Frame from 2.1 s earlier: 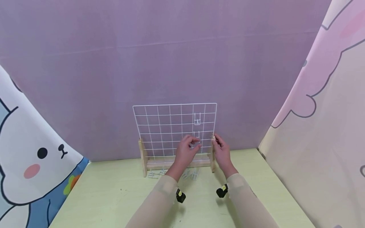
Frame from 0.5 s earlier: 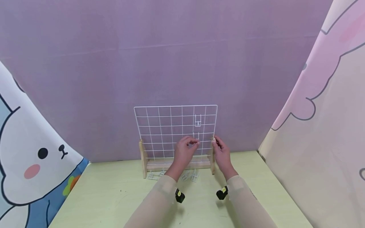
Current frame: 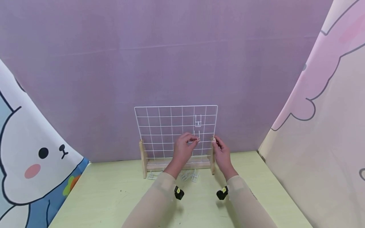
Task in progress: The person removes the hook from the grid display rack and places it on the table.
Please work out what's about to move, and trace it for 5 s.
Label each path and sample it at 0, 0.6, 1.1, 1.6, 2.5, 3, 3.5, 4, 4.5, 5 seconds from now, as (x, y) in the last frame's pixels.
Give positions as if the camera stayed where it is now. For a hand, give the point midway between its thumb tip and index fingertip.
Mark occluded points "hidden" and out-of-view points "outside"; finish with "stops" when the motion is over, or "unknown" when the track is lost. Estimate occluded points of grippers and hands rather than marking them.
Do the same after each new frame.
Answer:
white wire hook: (197, 136) (198, 137) (199, 139) (200, 142) (204, 152) (205, 157) (206, 161) (207, 163) (207, 164) (207, 166)
left hand: (198, 140) (199, 141) (199, 142) (201, 146) (203, 154) (204, 158) (204, 161) (204, 163) (204, 165) (204, 167)

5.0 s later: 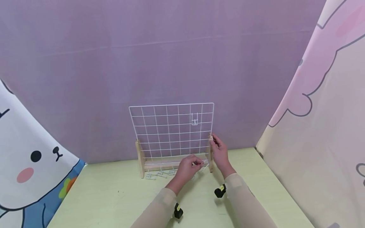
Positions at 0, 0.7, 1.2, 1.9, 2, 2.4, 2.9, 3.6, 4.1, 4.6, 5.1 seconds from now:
white wire hook: (205, 164) (205, 165) (205, 167) (204, 170) (204, 171) (203, 172) stops
left hand: (202, 165) (202, 166) (202, 167) (202, 168) (201, 168) (202, 169) (201, 168) (200, 159) (196, 142) (193, 129) (195, 125)

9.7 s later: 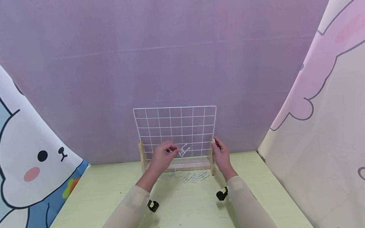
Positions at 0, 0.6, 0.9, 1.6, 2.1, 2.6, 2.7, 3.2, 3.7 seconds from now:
white wire hook: (184, 151) (182, 159) (181, 162) (178, 172) (176, 176) (175, 179) stops
left hand: (179, 150) (178, 158) (176, 161) (175, 171) (173, 174) (172, 176) (172, 177) (172, 178) (170, 174)

